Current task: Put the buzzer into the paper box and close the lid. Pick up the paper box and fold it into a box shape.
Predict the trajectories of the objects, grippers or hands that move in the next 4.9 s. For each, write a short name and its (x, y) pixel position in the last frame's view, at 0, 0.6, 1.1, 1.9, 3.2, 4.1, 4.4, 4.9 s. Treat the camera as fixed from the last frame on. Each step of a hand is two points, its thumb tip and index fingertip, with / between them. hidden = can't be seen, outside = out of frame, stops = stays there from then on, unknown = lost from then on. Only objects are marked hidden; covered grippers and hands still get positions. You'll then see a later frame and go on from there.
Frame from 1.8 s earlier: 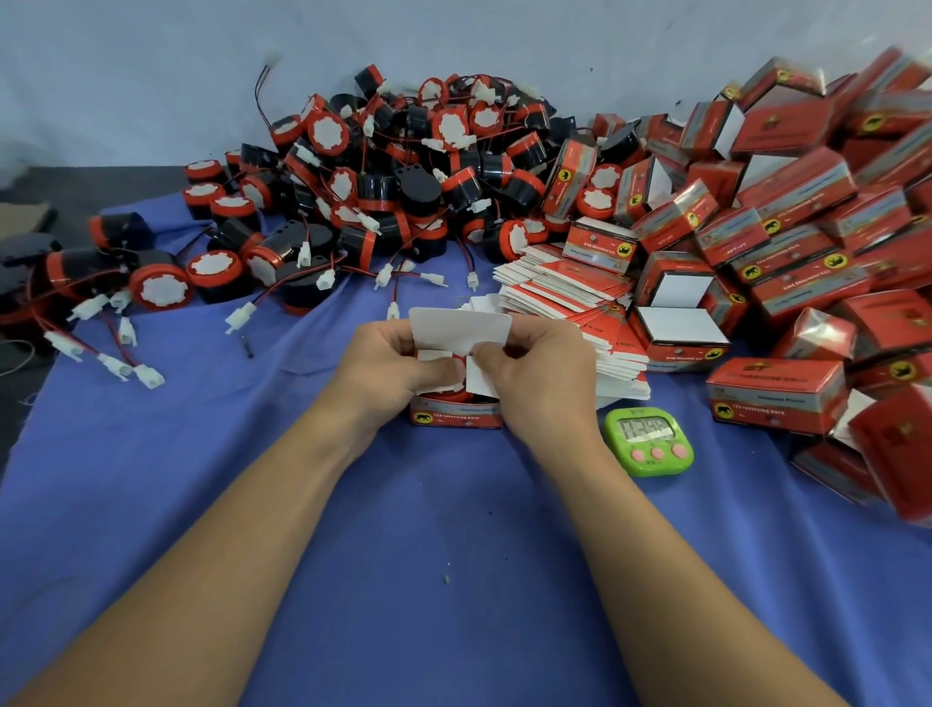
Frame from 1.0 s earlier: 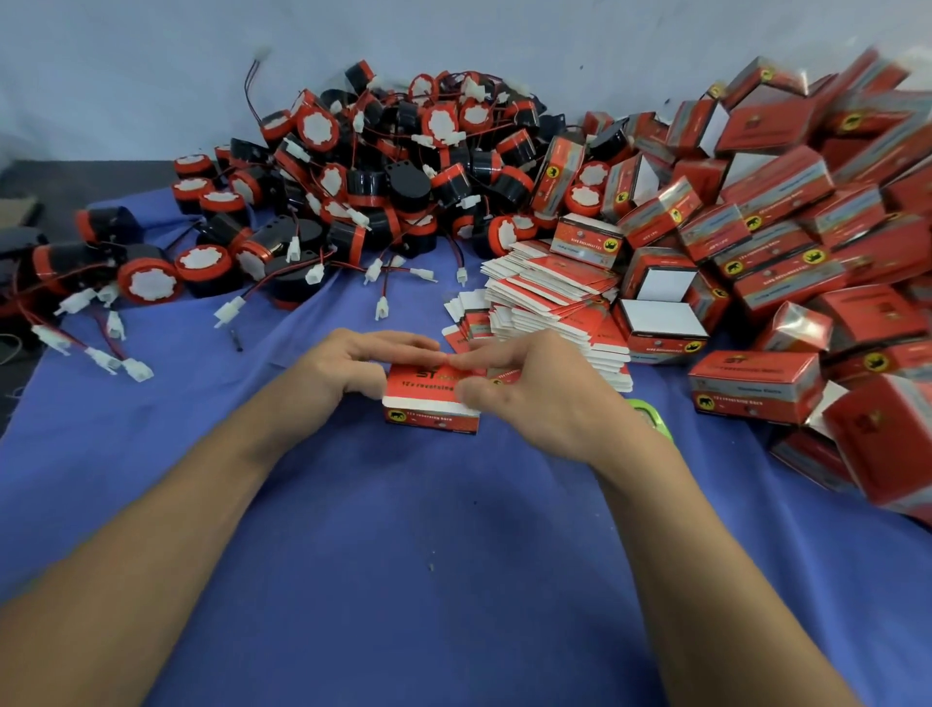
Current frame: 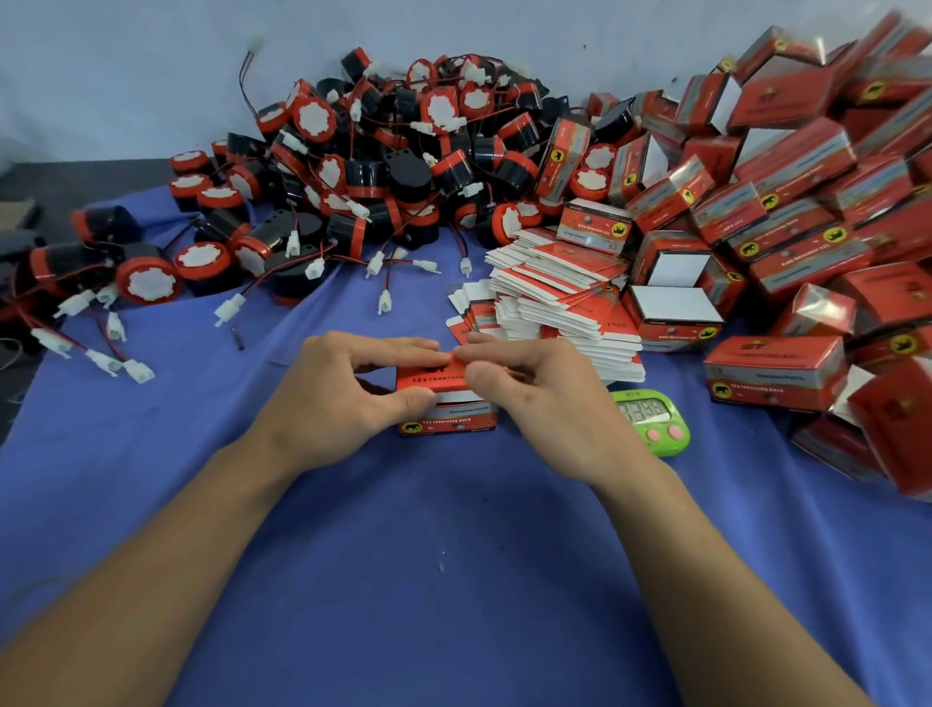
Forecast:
red paper box: hidden hidden hidden hidden hidden hidden (462, 229) (480, 241)
left hand: (432, 396)/(447, 351) (436, 400)/(450, 352) (440, 380)/(447, 365) (462, 378)/(467, 351) (348, 255)/(349, 222) (392, 315)/(410, 285) (390, 310)/(410, 280) (370, 253)/(390, 235)
right hand: (469, 371)/(449, 353) (478, 399)/(453, 363) (471, 384)/(453, 385) (457, 426)/(477, 388) (485, 282)/(496, 256) (503, 295)/(499, 293) (504, 238)/(491, 231) (555, 254)/(557, 248)

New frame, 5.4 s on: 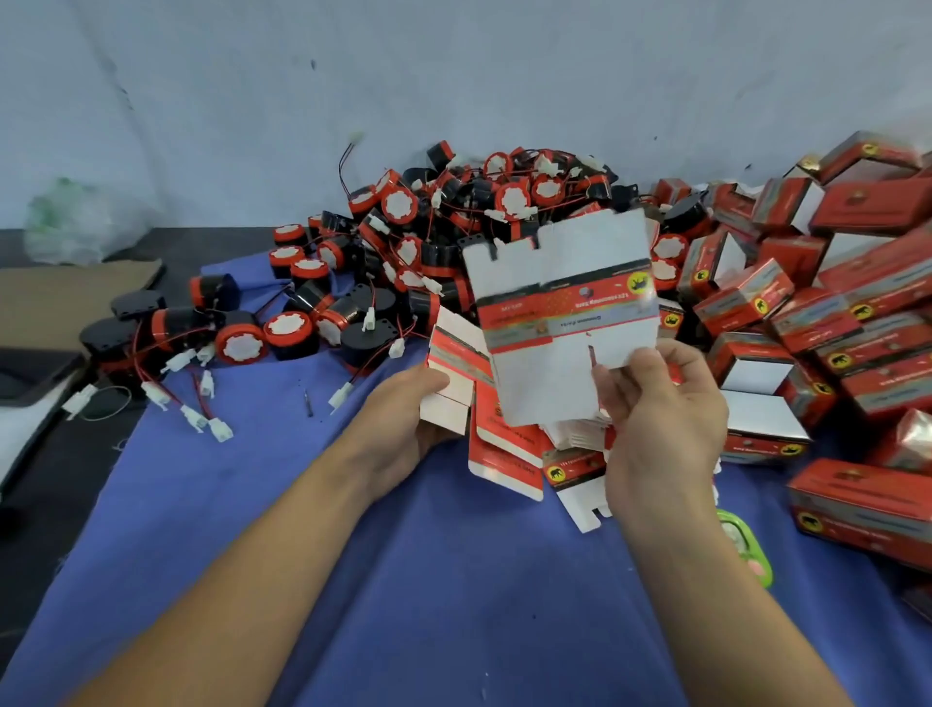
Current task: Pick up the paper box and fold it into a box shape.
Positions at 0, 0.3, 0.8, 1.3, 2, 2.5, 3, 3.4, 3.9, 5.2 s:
red paper box: (565, 313) (536, 314) (513, 320) (431, 438) (368, 397) (433, 396) (436, 408) (462, 396) (501, 411) (475, 434)
flat white and red box blank: (481, 386) (461, 396) (551, 450) (521, 392) (576, 357) (615, 288) stops
flat red box blank: (488, 437) (458, 436) (540, 464) (535, 490) (543, 421) (548, 374) stops
left hand: (441, 382)/(479, 376) (421, 390)/(434, 371) (476, 374)/(499, 368) (411, 389)/(424, 407) (318, 379)/(350, 378) (405, 374)/(418, 393) (413, 374)/(450, 341) (428, 393)/(448, 370) (498, 436)/(488, 416) (455, 423)/(463, 355)
right hand: (636, 354)/(639, 349) (591, 362)/(599, 357) (581, 355)/(582, 348) (513, 404)/(509, 404) (537, 440)/(516, 391) (384, 466)/(438, 345) (443, 415)/(460, 338) (496, 417)/(456, 377) (553, 397)/(523, 391) (495, 397)/(470, 381)

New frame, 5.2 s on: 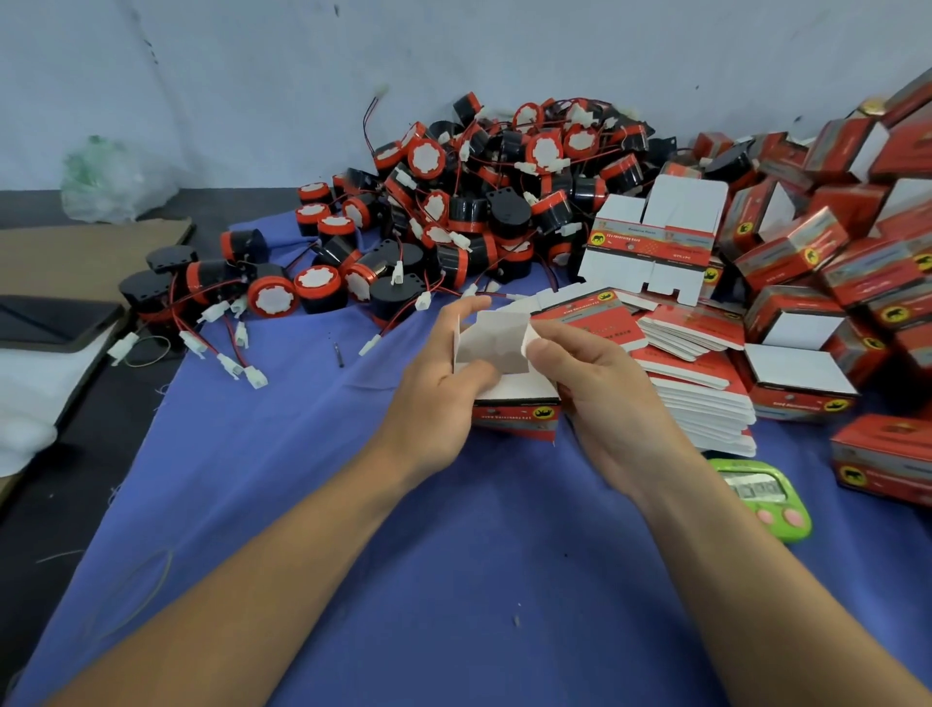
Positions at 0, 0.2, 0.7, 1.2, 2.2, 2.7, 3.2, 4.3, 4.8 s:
red paper box: (508, 382) (508, 385) (516, 386) (511, 398) (517, 397) (518, 389) (497, 394) (477, 351) (461, 369)
left hand: (488, 370)/(497, 302) (490, 378)/(498, 304) (463, 311)/(514, 312) (492, 378)/(529, 324) (501, 377)/(516, 326) (518, 377)/(526, 336) (509, 343)/(517, 342) (487, 379)/(447, 293) (465, 411)/(465, 336)
right hand: (529, 345)/(504, 329) (528, 359)/(511, 333) (536, 353)/(528, 325) (521, 364)/(509, 337) (534, 347)/(526, 351) (528, 360)/(500, 351) (524, 342)/(483, 326) (494, 410)/(476, 348) (534, 378)/(548, 325)

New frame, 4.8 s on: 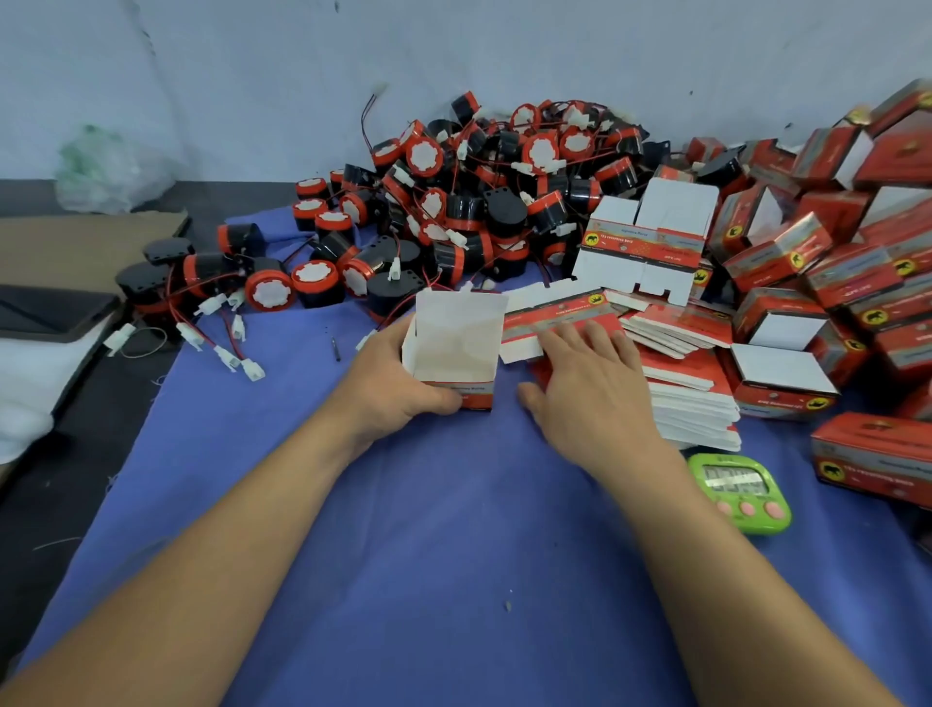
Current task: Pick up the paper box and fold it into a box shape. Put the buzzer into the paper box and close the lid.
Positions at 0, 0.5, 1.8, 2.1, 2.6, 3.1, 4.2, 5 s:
red paper box: (456, 364) (428, 356) (437, 363) (442, 368) (446, 364) (471, 353) (472, 381) (483, 384)
flat red box blank: (561, 321) (599, 335) stops
red and black wired buzzer: hidden hidden hidden (465, 288) (486, 235) (446, 363) (460, 376) (466, 375)
left hand: (460, 405)/(461, 332) (424, 385)/(435, 335) (426, 395)/(443, 341) (424, 401)/(445, 349) (430, 400)/(446, 351) (478, 407)/(483, 354) (450, 412)/(488, 353) (479, 364)/(480, 347)
right hand: (527, 374)/(542, 323) (496, 294)/(488, 259) (519, 271)/(503, 252) (462, 302)/(461, 281) (502, 221)/(499, 201) (447, 349)/(444, 370) (478, 383)/(484, 385) (544, 368)/(545, 387)

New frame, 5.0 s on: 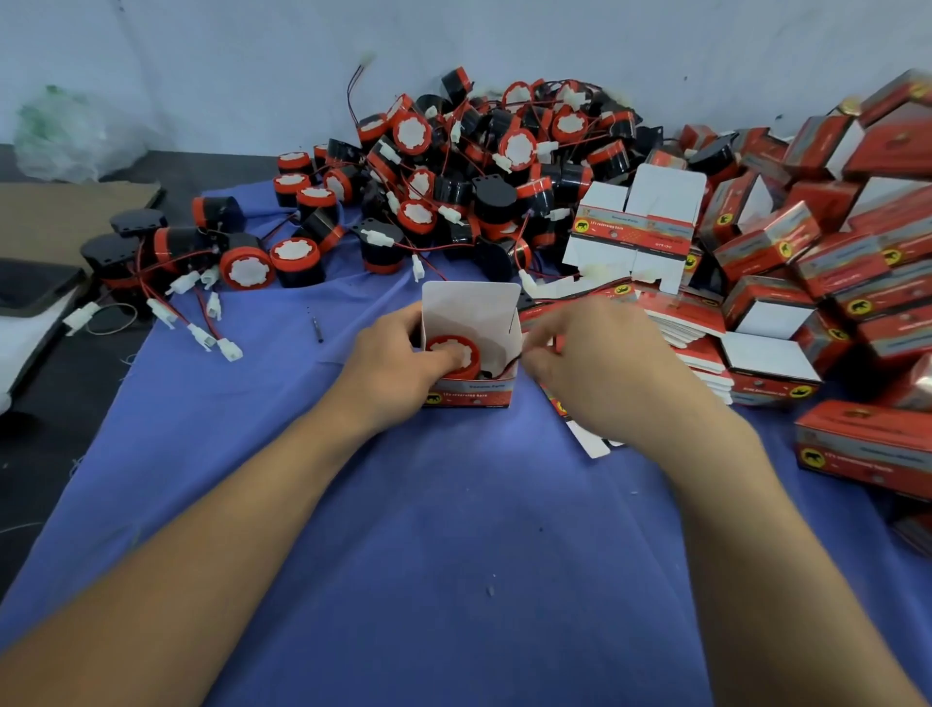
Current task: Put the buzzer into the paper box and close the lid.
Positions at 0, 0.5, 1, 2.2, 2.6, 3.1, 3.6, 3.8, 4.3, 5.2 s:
red paper box: (470, 367) (463, 363) (461, 368) (470, 377) (480, 377) (477, 381) (477, 381) (477, 384) (474, 386) (483, 384)
red and black wired buzzer: (453, 357) (455, 355) (454, 357) (462, 370) (463, 370) (463, 370) (470, 373) stops
left hand: (467, 346)/(468, 329) (464, 343)/(469, 328) (464, 350)/(472, 332) (470, 364)/(482, 341) (478, 361)/(485, 343) (476, 361)/(483, 342) (453, 338)/(452, 326) (447, 332)/(498, 340) (469, 368)/(487, 334) (528, 385)/(488, 328)
right hand: (533, 351)/(534, 370) (503, 343)/(482, 332) (490, 374)/(487, 363) (515, 347)/(515, 332) (500, 336)/(484, 342) (490, 352)/(499, 319) (486, 352)/(470, 321) (492, 356)/(482, 323) (522, 372)/(477, 328) (515, 353)/(489, 325)

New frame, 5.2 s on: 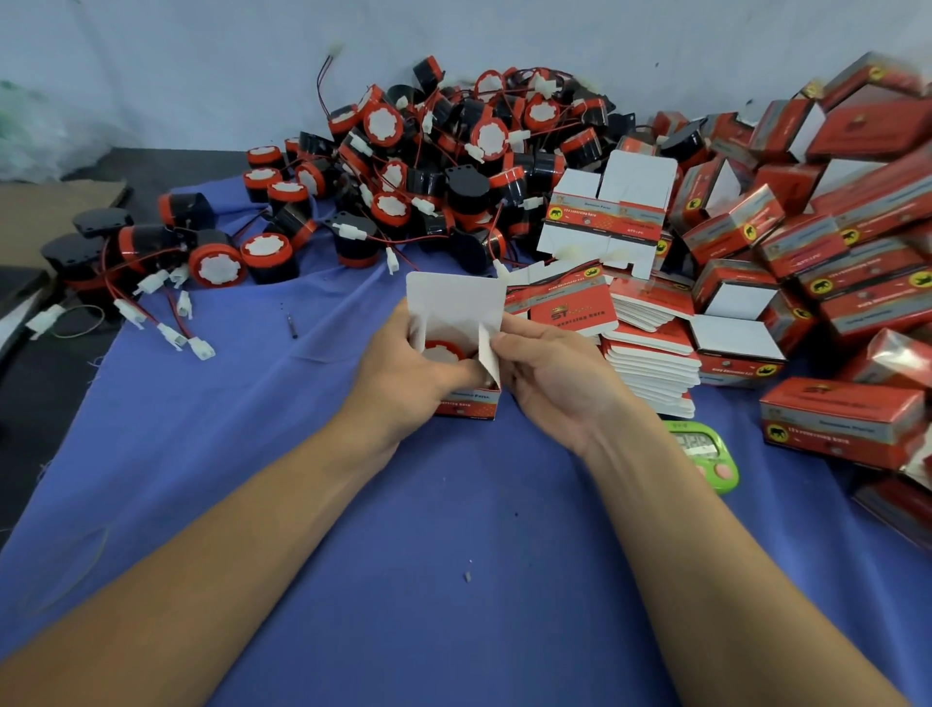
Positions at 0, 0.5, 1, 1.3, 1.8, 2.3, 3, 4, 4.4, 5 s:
red paper box: (457, 373) (451, 377) (446, 380) (448, 375) (447, 374) (448, 378) (448, 378) (457, 373) (453, 371) (470, 355)
left hand: (500, 373)/(460, 317) (465, 381)/(458, 324) (431, 365)/(462, 327) (423, 363)/(450, 337) (436, 394)/(455, 342) (437, 377)/(452, 340) (425, 367)/(446, 348) (437, 368)/(442, 367) (454, 363)/(453, 321) (414, 307)/(448, 308)
right hand: (489, 341)/(463, 315) (469, 365)/(449, 325) (472, 373)/(451, 321) (479, 355)/(449, 338) (465, 387)/(450, 345) (475, 367)/(449, 348) (477, 377)/(449, 349) (493, 332)/(474, 355) (477, 365)/(472, 327) (466, 372)/(479, 347)

